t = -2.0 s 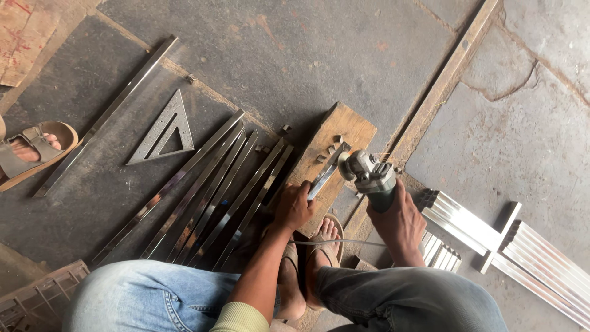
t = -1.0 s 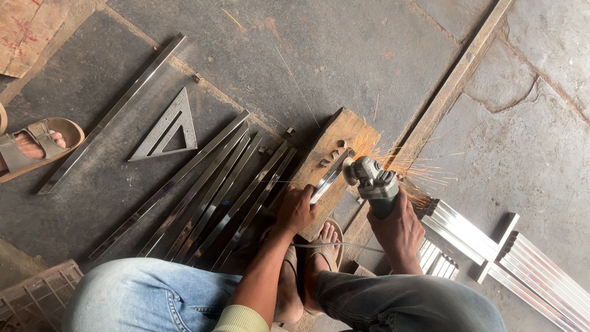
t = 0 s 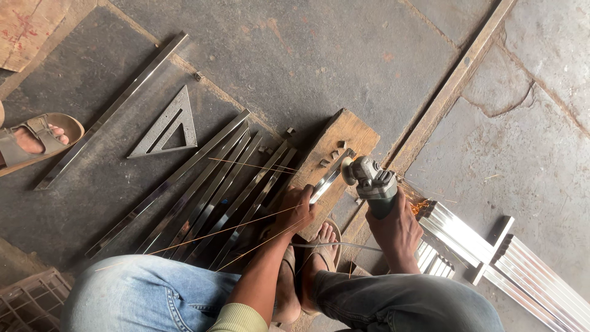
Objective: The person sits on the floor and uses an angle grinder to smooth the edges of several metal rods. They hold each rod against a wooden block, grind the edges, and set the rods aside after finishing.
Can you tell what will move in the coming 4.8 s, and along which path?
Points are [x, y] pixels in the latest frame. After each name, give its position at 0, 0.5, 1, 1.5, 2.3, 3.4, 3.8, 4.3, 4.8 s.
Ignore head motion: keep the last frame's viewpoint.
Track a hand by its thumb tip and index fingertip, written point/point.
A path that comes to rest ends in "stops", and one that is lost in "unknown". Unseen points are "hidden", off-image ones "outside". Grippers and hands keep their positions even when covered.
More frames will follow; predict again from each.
green angle grinder: [379, 190] [380, 191] [394, 179] [473, 204] [419, 219] [429, 230] [430, 236] [423, 236] [422, 234]
shiny square steel rod: [299, 213] [300, 213] [300, 218] [298, 215] [297, 205] [332, 28] [244, 138] [246, 143] [258, 129]
left hand: [314, 201]/[313, 194] [314, 202]/[311, 192] [318, 213]/[317, 201] [318, 207]/[316, 188] [323, 192]/[313, 196] outside/[358, 15] [292, 149]/[289, 128] [291, 134]/[302, 120] [311, 131]/[303, 130]
right hand: [371, 211]/[399, 185] [372, 211]/[402, 185] [385, 204]/[415, 179] [446, 215]/[473, 206] [402, 236]/[423, 224] [408, 243]/[423, 237] [414, 267]/[425, 258] [402, 247]/[415, 244] [404, 246]/[418, 239]

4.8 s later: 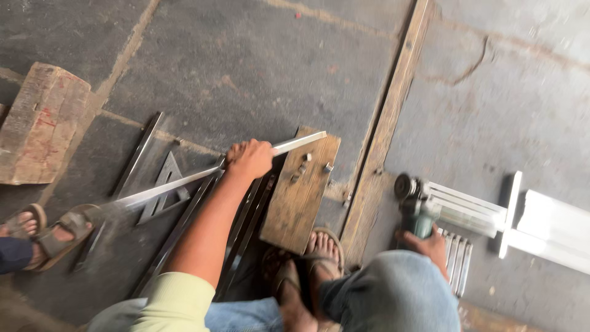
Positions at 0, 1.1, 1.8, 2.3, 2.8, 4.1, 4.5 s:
green angle grinder: [419, 216] [414, 218] [419, 220] [410, 219] [407, 218] stops
shiny square steel rod: [224, 166] [209, 151] [200, 169] [198, 163] [199, 162] [202, 181] [221, 193]
left hand: [269, 153]/[265, 155] [261, 141]/[251, 145] [241, 150]/[232, 155] [244, 146]/[234, 153] [251, 135]/[250, 117] [261, 156]/[254, 146] [271, 166]/[265, 153]
right hand: [403, 233]/[419, 222] [398, 238]/[411, 230] [411, 239]/[406, 233] [404, 240]/[401, 231] stops

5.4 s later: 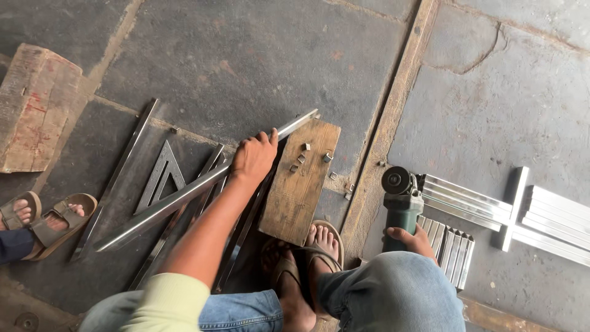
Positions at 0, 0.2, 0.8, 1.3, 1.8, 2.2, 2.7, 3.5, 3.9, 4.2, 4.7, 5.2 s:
green angle grinder: [402, 211] [403, 213] [396, 202] [365, 196] [365, 195] [366, 196] [365, 196] [367, 194] [364, 191] [369, 194] [365, 191] [362, 192]
shiny square steel rod: [221, 172] [216, 186] [228, 215] [235, 229] [240, 232] stops
left hand: [263, 145]/[270, 128] [259, 159]/[266, 144] [268, 187]/[267, 191] [279, 199]/[271, 206] [282, 202]/[273, 214] [282, 203]/[273, 213] [279, 204]/[270, 217] stops
right hand: [391, 232]/[397, 224] [393, 235]/[398, 228] [382, 223]/[399, 206] [362, 218]/[378, 199] [362, 217]/[377, 198] [363, 218]/[379, 200] [364, 219]/[381, 194] [366, 217]/[382, 191] [366, 215]/[381, 187] [369, 219]/[384, 190] [369, 216]/[382, 192] [365, 218]/[382, 186]

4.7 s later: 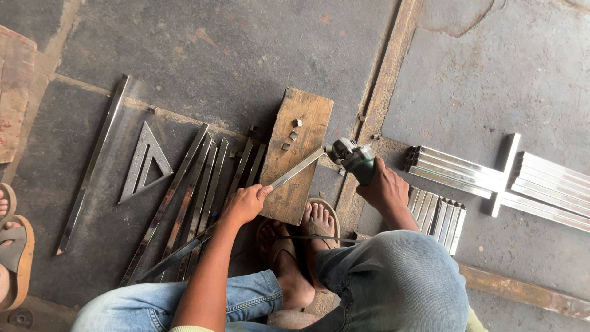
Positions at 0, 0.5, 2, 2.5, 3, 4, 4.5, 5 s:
green angle grinder: [360, 165] [357, 166] [363, 164] [349, 159] [365, 162] [352, 159] [347, 163] [356, 164]
left hand: [270, 186]/[260, 198] [270, 185]/[260, 196] [268, 191]/[257, 205] [271, 191]/[257, 202] [266, 192]/[258, 204] [266, 198]/[252, 224] [266, 197]/[253, 223] [264, 199]/[254, 214]
right hand: [364, 190]/[376, 165] [360, 192]/[377, 159] [364, 188]/[380, 155] [355, 184]/[365, 153] [368, 188]/[384, 155] [358, 186]/[367, 154] [356, 190]/[364, 158] [361, 193]/[373, 162]

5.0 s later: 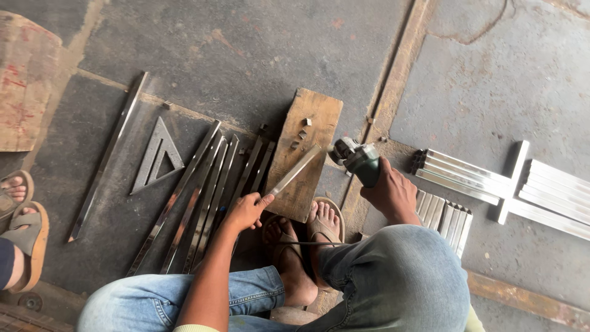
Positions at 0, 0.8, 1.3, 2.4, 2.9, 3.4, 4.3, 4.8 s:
green angle grinder: [364, 164] [354, 164] [352, 178] hidden [432, 194] [432, 196] [417, 190] [404, 180]
shiny square steel rod: [245, 216] [256, 227] [254, 229] [204, 199] stops
shiny square steel rod: [108, 156] [108, 156] [108, 156] [108, 156] [124, 146] [229, 166] [237, 186] [276, 208]
left hand: [272, 195]/[261, 210] [276, 201]/[269, 228] [276, 199]/[269, 226] [146, 142]/[133, 143] [133, 132]/[124, 125] [252, 154]/[248, 149] [258, 164]/[248, 170] [296, 190]/[284, 194]
right hand: [367, 192]/[381, 163] [356, 190]/[371, 156] [357, 204]/[368, 173] unknown

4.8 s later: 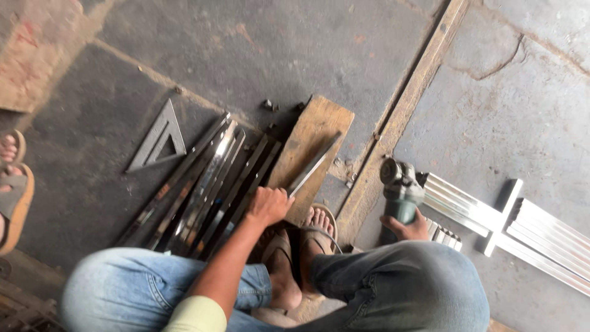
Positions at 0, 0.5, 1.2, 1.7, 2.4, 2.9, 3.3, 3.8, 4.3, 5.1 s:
green angle grinder: [401, 202] [383, 184] [370, 159] [370, 161] [370, 160] [370, 157] stops
shiny square steel rod: [272, 210] [285, 189] [288, 194] [287, 194] [288, 194] [288, 191] stops
left hand: [294, 196]/[281, 198] [308, 170]/[299, 162] [311, 170]/[303, 166] [312, 170]/[303, 167] [312, 171]/[306, 166] stops
right hand: [384, 219]/[398, 210] [369, 202]/[380, 187] [360, 174]/[370, 160] [359, 174]/[369, 159] [358, 173]/[369, 158] [358, 171]/[369, 157] stops

